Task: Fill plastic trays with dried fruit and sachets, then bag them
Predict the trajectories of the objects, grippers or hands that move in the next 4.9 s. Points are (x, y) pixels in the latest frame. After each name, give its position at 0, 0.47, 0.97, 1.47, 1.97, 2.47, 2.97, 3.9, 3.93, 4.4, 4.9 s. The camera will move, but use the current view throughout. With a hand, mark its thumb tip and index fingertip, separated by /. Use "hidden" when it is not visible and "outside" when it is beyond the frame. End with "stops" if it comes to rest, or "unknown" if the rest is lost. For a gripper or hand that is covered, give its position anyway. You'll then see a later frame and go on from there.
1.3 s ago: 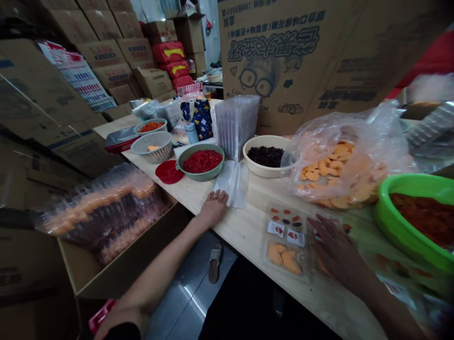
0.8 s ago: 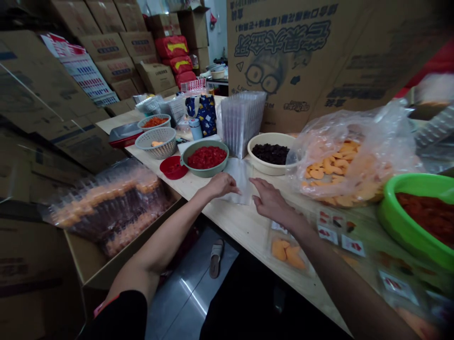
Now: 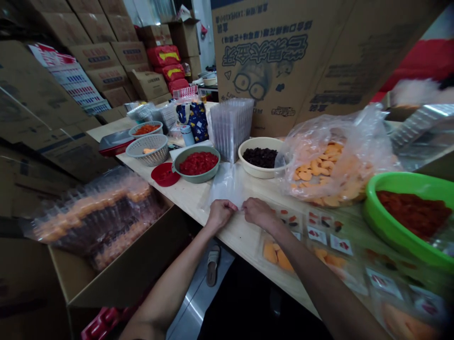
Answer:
clear tray of dried fruit and sachets: (282, 241) (282, 241) (280, 239) (299, 239) (299, 269) (283, 252) (268, 242) (268, 241) (269, 241) (264, 240) (264, 237)
clear plastic bag: (228, 191) (236, 193) (259, 204) (250, 196) (260, 208) (255, 203) (252, 202) (249, 198) (250, 198) (246, 198) (250, 196)
left hand: (235, 209)/(237, 208) (227, 210)/(236, 202) (262, 236)/(274, 223) (240, 217)/(253, 206) (247, 231)/(276, 216) (243, 227)/(272, 213) (254, 230)/(264, 211) (263, 282)/(262, 228) (262, 281)/(261, 227) (264, 240)/(261, 218) (246, 210)/(252, 203)
right hand: (246, 211)/(243, 211) (257, 208)/(252, 200) (295, 233)/(294, 222) (304, 223)/(299, 218) (299, 244)/(291, 236) (289, 230)/(282, 217) (279, 224)/(277, 211) (273, 208)/(271, 209) (272, 208)/(271, 211) (272, 219)/(273, 222) (271, 221)/(269, 213)

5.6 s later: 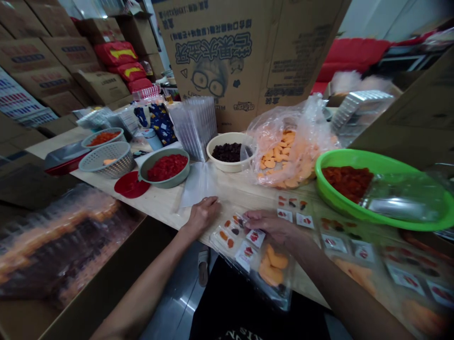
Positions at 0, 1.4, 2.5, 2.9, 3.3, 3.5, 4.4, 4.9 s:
clear tray of dried fruit and sachets: (254, 252) (247, 231) (230, 217) (236, 216) (292, 179) (299, 171) (280, 171) (280, 171)
clear tray of dried fruit and sachets: (297, 221) (297, 221) (297, 221) (297, 221) (297, 221) (297, 221) (280, 224) (280, 227)
clear plastic bag: (220, 194) (231, 196) (228, 205) (236, 213) (292, 179) (299, 171) (280, 171) (280, 171)
clear plastic bag: hidden hidden hidden hidden hidden hidden (200, 185) (214, 192)
left hand: (215, 207)/(221, 207) (225, 227)/(242, 206) (230, 246)/(220, 221) (238, 247)/(243, 242) (292, 208)/(304, 206) (293, 164)/(294, 165) (199, 207)/(204, 209) (227, 213)/(225, 215)
right hand: (246, 225)/(244, 225) (254, 210)/(254, 202) (228, 235)/(222, 232) (244, 264)/(227, 254) (297, 235)/(277, 222) (336, 223)/(322, 211) (256, 218)/(254, 208) (234, 217)/(230, 216)

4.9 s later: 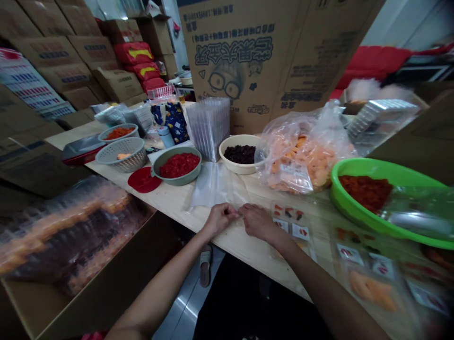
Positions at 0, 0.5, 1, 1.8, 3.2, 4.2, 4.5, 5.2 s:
clear tray of dried fruit and sachets: (291, 232) (291, 232) (291, 242) (290, 262) (256, 225) (250, 223) (277, 239) (307, 177)
clear plastic bag: (226, 193) (240, 201) (253, 204) (261, 210) (250, 203) (249, 220) (276, 237) (306, 177)
left hand: (238, 215)/(236, 217) (224, 218)/(231, 220) (255, 229)/(268, 222) (245, 235)/(271, 225) (257, 251)/(250, 223) (245, 254)/(253, 244) (264, 269)/(276, 259) (294, 195)/(302, 188)
right hand: (245, 219)/(241, 218) (269, 218)/(264, 214) unknown

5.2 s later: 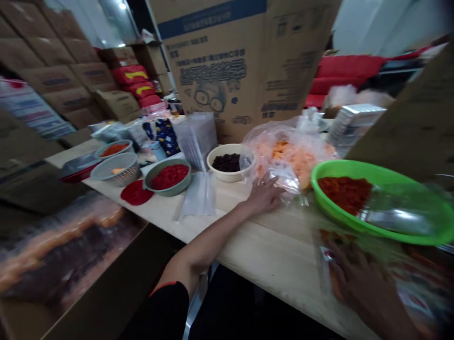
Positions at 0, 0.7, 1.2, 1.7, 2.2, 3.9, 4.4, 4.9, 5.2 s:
clear tray of dried fruit and sachets: (344, 264) (299, 247) (298, 251) (298, 251) (298, 251) (297, 252) (281, 249) (299, 256) (287, 314)
clear plastic bag: hidden (208, 199) (222, 209) (222, 206) (224, 208) (234, 216) (248, 217) (234, 209) (249, 222)
left hand: (273, 200)/(280, 192) (218, 220)/(219, 224) (234, 237)/(237, 234) (243, 230)/(243, 234) (240, 233)/(243, 235) (237, 241)/(252, 220) (255, 251)/(267, 230) (235, 231)/(245, 213) (248, 245)/(263, 222)
right hand: (333, 260)/(328, 240) (268, 239)/(262, 226) (249, 233)/(243, 233) (255, 234)/(250, 233) (249, 236)/(249, 230) (293, 230)/(294, 219) (291, 234)/(289, 227) (303, 242)/(302, 240) (295, 283)/(277, 273)

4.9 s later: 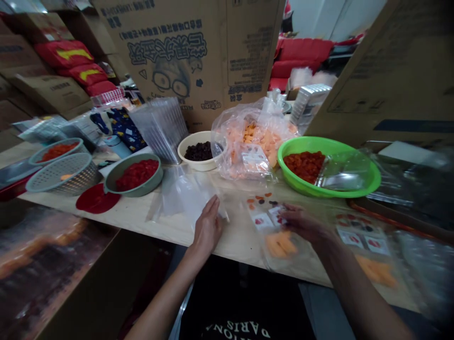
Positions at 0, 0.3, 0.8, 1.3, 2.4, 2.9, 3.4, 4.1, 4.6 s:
clear tray of dried fruit and sachets: (273, 227) (265, 280) (260, 243) (251, 240) (249, 232) (264, 156) (255, 156) stops
clear tray of dried fruit and sachets: (366, 248) (366, 248) (366, 248) (366, 248) (366, 248) (366, 248) (322, 238) (264, 224) (265, 223)
clear plastic bag: (211, 196) (226, 206) (232, 203) (236, 209) (249, 228) (263, 156) (255, 156) stops
left hand: (214, 218)/(222, 198) (227, 228)/(237, 203) (230, 235)/(244, 218) (255, 287)/(246, 228) (231, 259)/(244, 256) (253, 152)/(257, 157) (238, 195)/(240, 185) (202, 219)/(200, 221) (192, 215)/(196, 213)
right hand: (275, 214)/(275, 213) (268, 252)/(254, 247) (259, 228)/(257, 225) (255, 228)/(248, 217) (240, 267)/(227, 268) (328, 235)/(315, 219) unknown

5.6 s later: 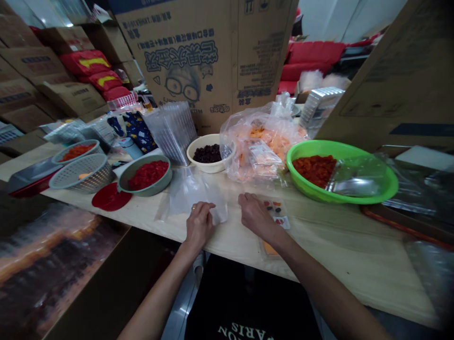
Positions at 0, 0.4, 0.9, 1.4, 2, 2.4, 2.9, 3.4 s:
clear tray of dried fruit and sachets: (274, 227) (274, 229) (275, 230) (287, 268) (269, 247) (266, 252) (252, 243) (250, 232)
clear plastic bag: (213, 198) (235, 199) (237, 199) (238, 202) (241, 203) (244, 206) (240, 205) (250, 228)
left hand: (207, 214)/(217, 210) (232, 225)/(245, 214) (239, 224)/(251, 215) (247, 232)/(261, 216) (244, 245)/(263, 228) (272, 297)/(266, 238) (251, 275)/(253, 244) (238, 266)/(246, 257)
right hand: (249, 210)/(240, 206) (283, 208)/(282, 201) (281, 216)/(280, 212) (287, 245)/(276, 242) (273, 223)/(273, 214) (263, 234)/(255, 224) (244, 226)/(237, 218) (253, 283)/(241, 278)

